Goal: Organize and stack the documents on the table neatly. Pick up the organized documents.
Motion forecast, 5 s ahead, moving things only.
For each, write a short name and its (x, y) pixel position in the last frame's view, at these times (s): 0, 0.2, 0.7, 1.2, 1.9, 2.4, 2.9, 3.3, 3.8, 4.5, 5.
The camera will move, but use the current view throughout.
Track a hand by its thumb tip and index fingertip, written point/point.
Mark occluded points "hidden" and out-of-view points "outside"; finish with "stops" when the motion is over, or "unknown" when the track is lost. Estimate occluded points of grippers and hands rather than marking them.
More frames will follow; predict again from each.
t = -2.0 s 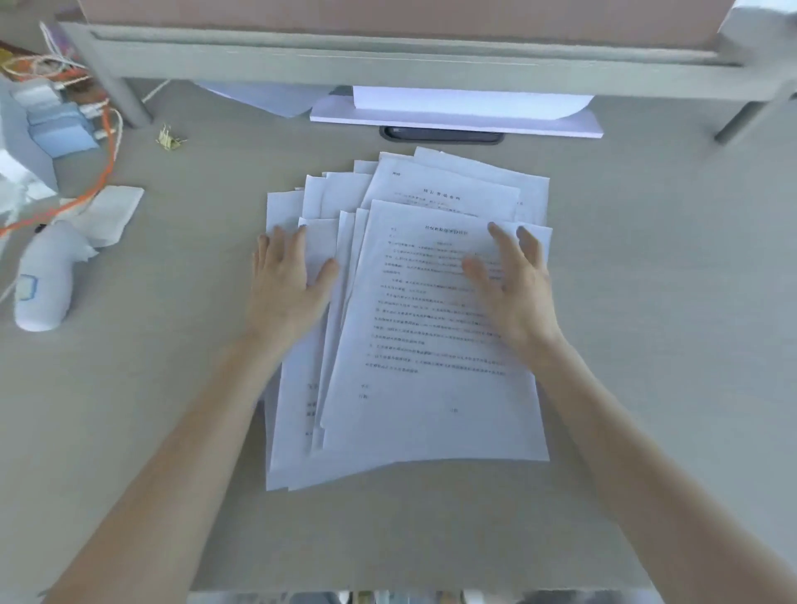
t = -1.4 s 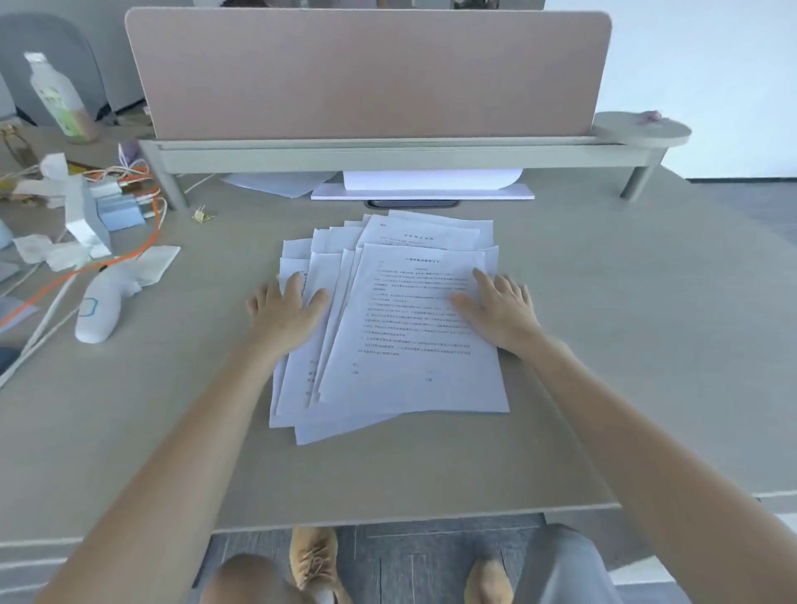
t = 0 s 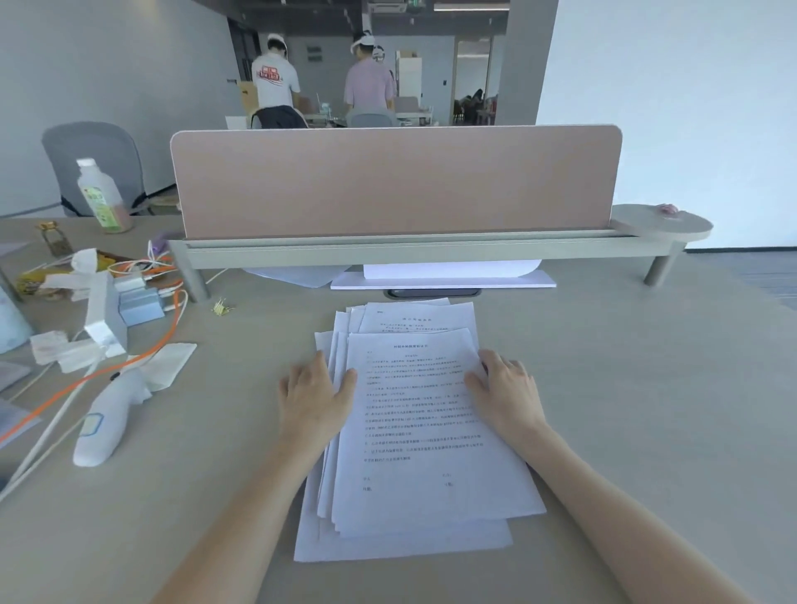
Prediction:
stack of white printed documents: (411, 423) (409, 423) (413, 423) (424, 423) (415, 334) (415, 272) (413, 249) (423, 278) (427, 289) (441, 303) (438, 299)
left hand: (349, 367)/(329, 369) (362, 368)/(333, 347) (359, 372)/(347, 356) (376, 389)/(382, 377) (368, 307)/(368, 286) (362, 243)/(359, 237) (370, 236)/(364, 230) (382, 254)/(378, 246) (397, 281)/(391, 268) (408, 297)/(410, 284) (409, 318)/(411, 307)
right hand: (474, 374)/(479, 369) (471, 377)/(478, 358) (469, 378)/(469, 349) (474, 378)/(465, 350) (490, 320)/(479, 315) (486, 259)/(491, 237) (478, 233)/(487, 219) (496, 214)/(508, 201) (489, 224)/(543, 143) (521, 216)/(512, 169) (493, 236)/(501, 223)

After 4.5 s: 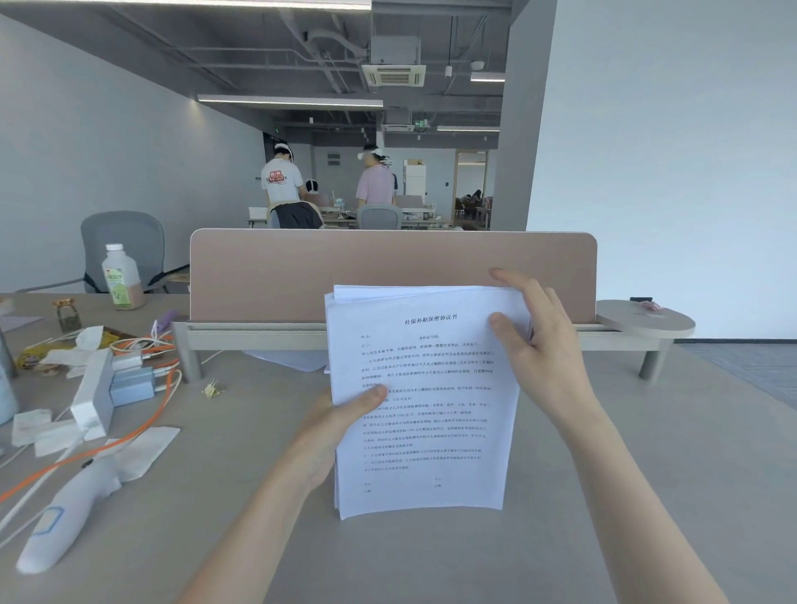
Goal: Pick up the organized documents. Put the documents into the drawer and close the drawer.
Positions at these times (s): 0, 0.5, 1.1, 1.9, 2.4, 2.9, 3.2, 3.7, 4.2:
stack of white printed documents: (423, 399) (424, 393) (409, 375) (398, 396) (518, 501) outside outside hidden hidden
left hand: (391, 391)/(395, 377) (393, 411)/(397, 400) (379, 406)/(380, 405) (374, 427)/(376, 422) (448, 519)/(450, 515) outside outside outside unknown
right hand: (498, 317)/(488, 276) (475, 333)/(483, 321) (459, 372)/(459, 360) (456, 439)/(449, 429) (624, 571)/(603, 563) outside unknown

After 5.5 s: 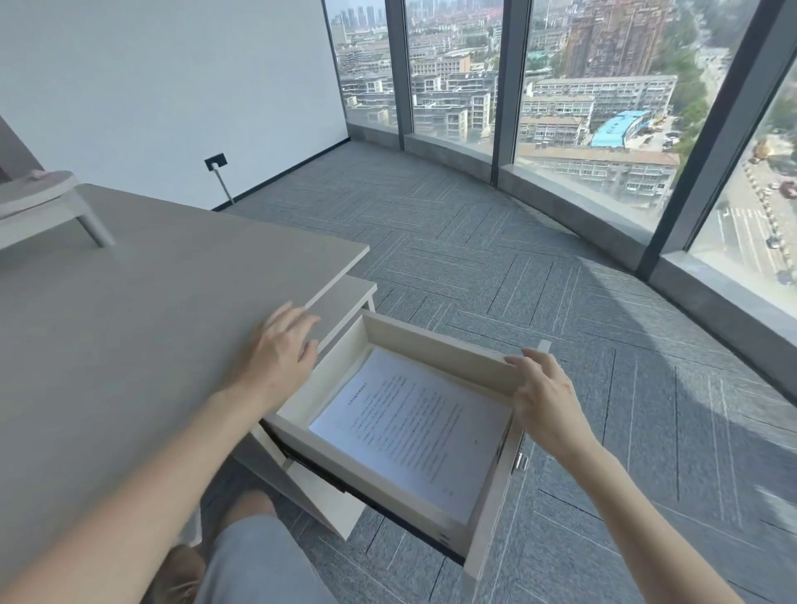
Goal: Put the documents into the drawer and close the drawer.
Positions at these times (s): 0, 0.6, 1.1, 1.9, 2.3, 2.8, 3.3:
light gray drawer with combination lock: (417, 430) (420, 428) (385, 411) (331, 379) (321, 369) (313, 362) (316, 360)
left hand: (305, 343)/(308, 325) (289, 350)/(275, 294) (291, 352)/(275, 295) (289, 350)/(277, 294) (293, 333)/(277, 295) (298, 334)/(277, 295) (285, 326)/(275, 304)
right hand: (528, 395)/(509, 361) (505, 460)/(529, 378) (436, 443)/(467, 373) (345, 396)/(374, 348) (320, 386)/(351, 341) (308, 380)/(345, 335) (310, 382)/(344, 335)

